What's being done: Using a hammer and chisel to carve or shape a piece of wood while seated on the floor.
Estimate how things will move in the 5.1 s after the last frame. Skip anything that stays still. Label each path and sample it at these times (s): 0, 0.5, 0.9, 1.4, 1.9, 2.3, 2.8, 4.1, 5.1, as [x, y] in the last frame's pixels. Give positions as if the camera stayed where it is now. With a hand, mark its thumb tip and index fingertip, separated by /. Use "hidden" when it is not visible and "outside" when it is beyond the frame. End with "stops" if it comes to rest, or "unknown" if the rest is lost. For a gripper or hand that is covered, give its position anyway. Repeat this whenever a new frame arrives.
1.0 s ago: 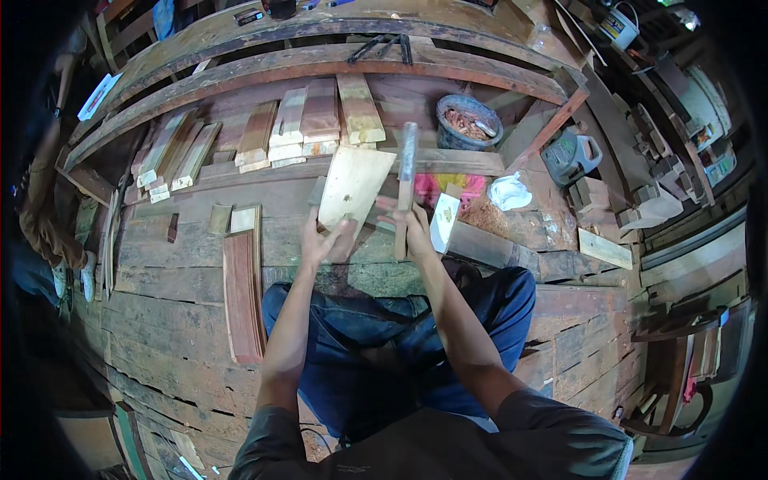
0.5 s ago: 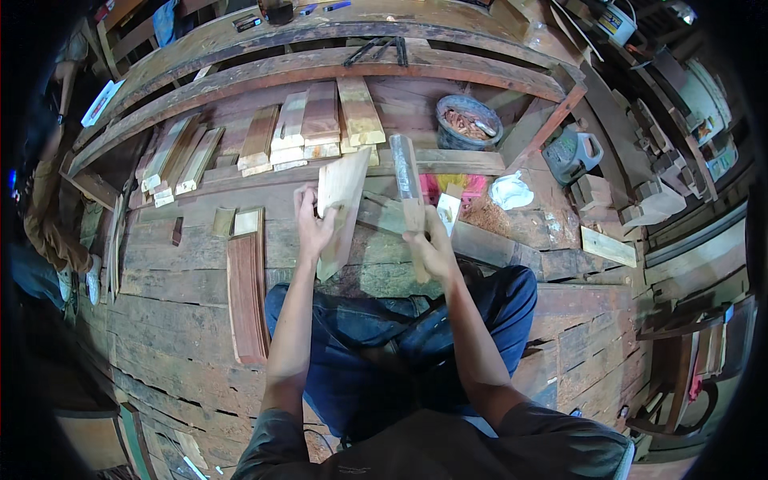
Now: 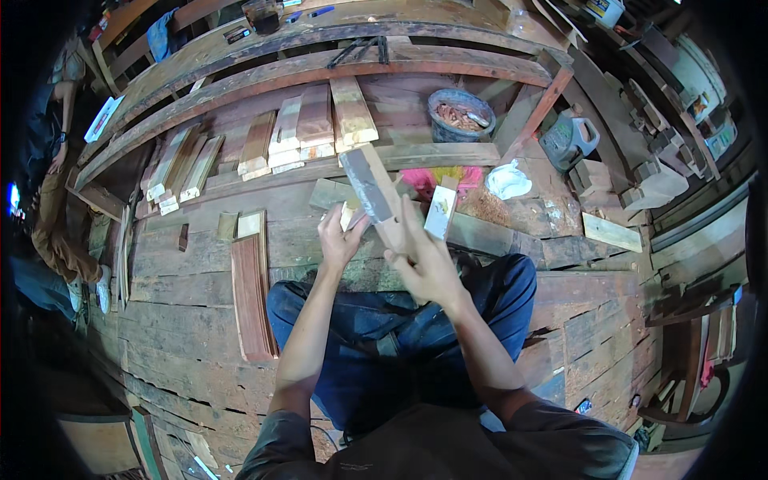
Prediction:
pale wooden board: [355, 220] [371, 208] [345, 212] [349, 209] [342, 209] [336, 210] [338, 213] [340, 216] [355, 188]
wooden sanding block with grey strip: [379, 202] [415, 191] [363, 205] [382, 174] [367, 175] [353, 177] [356, 168] [344, 175] [401, 163]
left hand: [371, 213]/[356, 203] [368, 214]/[358, 206] [365, 209]/[351, 203] [353, 200]/[341, 190] [340, 200]/[331, 190] [341, 194]/[332, 184] [334, 195]/[330, 183] [332, 181]/[332, 175] [360, 169]/[357, 167]
right hand: [395, 249]/[415, 195] [406, 241]/[430, 191] [384, 245]/[402, 194] [373, 222]/[400, 175] [362, 220]/[382, 174] [354, 221]/[377, 174] [344, 222]/[363, 175] [354, 217]/[363, 170] [390, 198]/[413, 162]

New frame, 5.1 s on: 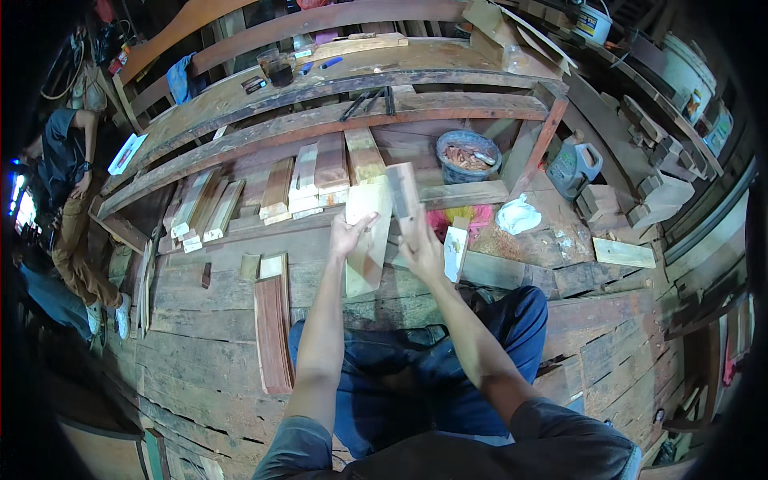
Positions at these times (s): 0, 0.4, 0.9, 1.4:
pale wooden board: [367, 234] [360, 248] stops
wooden sanding block with grey strip: [408, 209] [373, 222] stops
right hand: [400, 242]/[419, 207] [389, 257]/[391, 220] [379, 252]/[388, 213] [378, 249]/[391, 209]

